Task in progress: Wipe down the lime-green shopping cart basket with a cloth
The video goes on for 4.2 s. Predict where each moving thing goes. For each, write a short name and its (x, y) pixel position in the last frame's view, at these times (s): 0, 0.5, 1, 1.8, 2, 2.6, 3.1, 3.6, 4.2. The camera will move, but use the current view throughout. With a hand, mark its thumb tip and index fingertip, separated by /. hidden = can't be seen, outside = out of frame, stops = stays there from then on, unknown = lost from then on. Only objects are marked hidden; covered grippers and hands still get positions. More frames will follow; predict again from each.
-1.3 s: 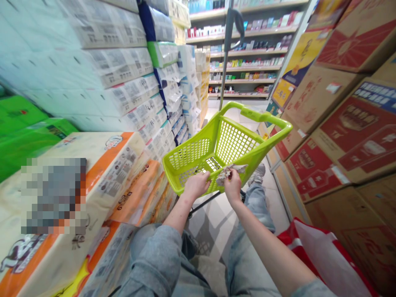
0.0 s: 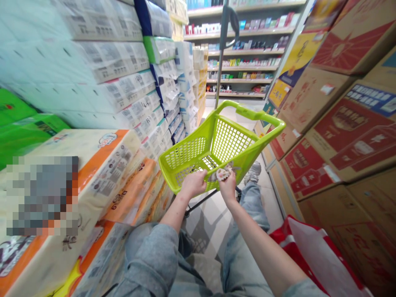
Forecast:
crumpled grey-white cloth: (222, 174) (231, 179) (229, 179) (216, 175) (213, 173) (211, 168) (211, 173) (208, 176) (254, 163)
left hand: (203, 182)/(207, 174) (203, 184)/(206, 179) (204, 184)/(206, 179) (206, 185)/(207, 179) (206, 187)/(207, 180) (196, 189)/(190, 189) (197, 188)/(190, 189) (201, 182)/(199, 185) (200, 180)/(197, 188)
right hand: (219, 176)/(223, 170) (231, 183)/(230, 181) (230, 180)/(230, 173) (217, 174)/(215, 172) (216, 173)/(216, 173) (211, 170)/(214, 170) (213, 175)/(214, 173) (208, 178)/(207, 176) (257, 160)/(260, 154)

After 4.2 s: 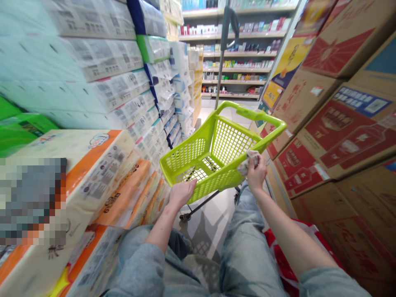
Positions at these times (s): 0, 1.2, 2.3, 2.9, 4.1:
crumpled grey-white cloth: (248, 163) (198, 180) (211, 184) (212, 193) (206, 196)
right hand: (251, 160)/(254, 154) (200, 182)/(194, 175) (216, 180)/(215, 177) (216, 187)/(214, 187) (210, 190)/(206, 188)

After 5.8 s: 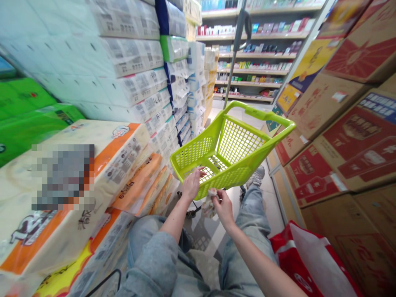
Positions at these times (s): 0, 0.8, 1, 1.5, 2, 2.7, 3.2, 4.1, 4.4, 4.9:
crumpled grey-white cloth: (210, 203) (217, 191) (213, 195) (213, 199) (226, 181) (231, 168) (224, 170) (216, 171) (217, 172) (217, 167)
left hand: (198, 171)/(205, 169) (205, 175)/(207, 179) (206, 175)/(203, 182) (208, 176)/(203, 184) (208, 176)/(203, 186) (208, 176)/(203, 185) (208, 176)/(203, 185) (206, 175)/(205, 180) (207, 175)/(208, 177) (199, 179)/(196, 184)
right hand: (214, 196)/(212, 192) (222, 186)/(221, 186) (216, 190)/(214, 187) (216, 191)/(214, 188) (234, 174)/(232, 170) (239, 161)/(235, 161) (228, 169)/(223, 165) (220, 170)/(221, 171) (219, 167)/(221, 171) (220, 162)/(222, 167)

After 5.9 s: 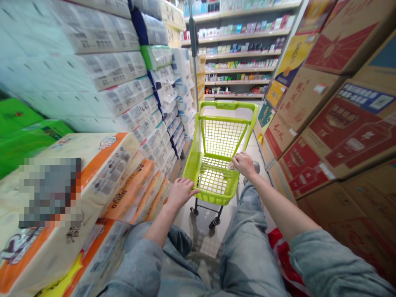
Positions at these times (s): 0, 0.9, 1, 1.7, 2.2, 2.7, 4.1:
lime-green shopping cart: (220, 154) (212, 154) (210, 153) (208, 152) (209, 151) (209, 149) (206, 150)
crumpled grey-white cloth: (232, 165) (232, 185) (231, 184) (222, 183) (223, 185) (234, 192) (218, 205)
left hand: (200, 191)/(193, 189) (208, 192)/(205, 194) (209, 192)/(206, 194) (202, 183)/(204, 177) (201, 183)/(206, 172) (211, 184)/(214, 183) (211, 188)/(207, 191)
right hand: (234, 158)/(235, 165) (235, 182)/(234, 187) (234, 181)/(233, 186) (227, 192)/(225, 180) (230, 194)/(225, 182) (233, 194)/(235, 188) (222, 202)/(219, 195)

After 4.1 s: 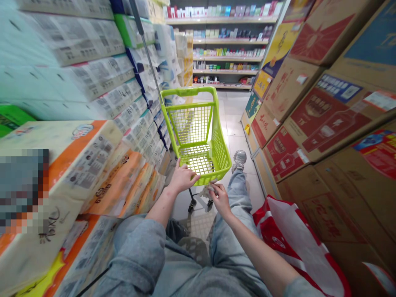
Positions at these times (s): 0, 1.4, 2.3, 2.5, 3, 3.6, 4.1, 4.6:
crumpled grey-white cloth: (208, 192) (207, 186) (211, 183) (213, 183) (206, 185) (209, 186) (219, 181) (223, 184)
right hand: (211, 189)/(209, 183) (208, 187)/(204, 182) (213, 181)/(211, 178) (214, 185)/(211, 181) (208, 186)/(204, 181) (209, 187)/(205, 184) (224, 180)/(222, 176) (231, 177)/(231, 178)

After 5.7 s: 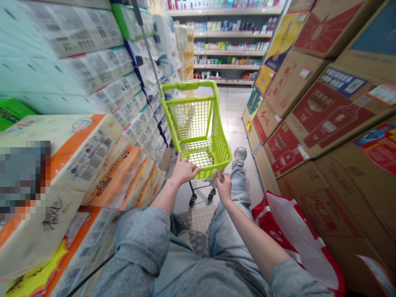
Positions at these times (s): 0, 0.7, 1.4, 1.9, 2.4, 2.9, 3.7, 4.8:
crumpled grey-white cloth: (217, 177) (205, 181) (220, 168) (203, 165) (234, 163) (197, 180) (211, 174) (236, 165)
left hand: (201, 169)/(197, 172) (195, 165)/(197, 158) (186, 164)/(184, 150) (186, 164)/(180, 150) (183, 166)/(179, 151) (186, 165)/(180, 150) (180, 159)/(178, 151) (190, 166)/(193, 154)
right hand: (217, 176)/(216, 177) (207, 179)/(205, 177) (221, 170)/(221, 165) (202, 172)/(199, 163) (236, 165)/(235, 159) (197, 178)/(194, 178) (191, 172)/(188, 170) (213, 164)/(215, 171)

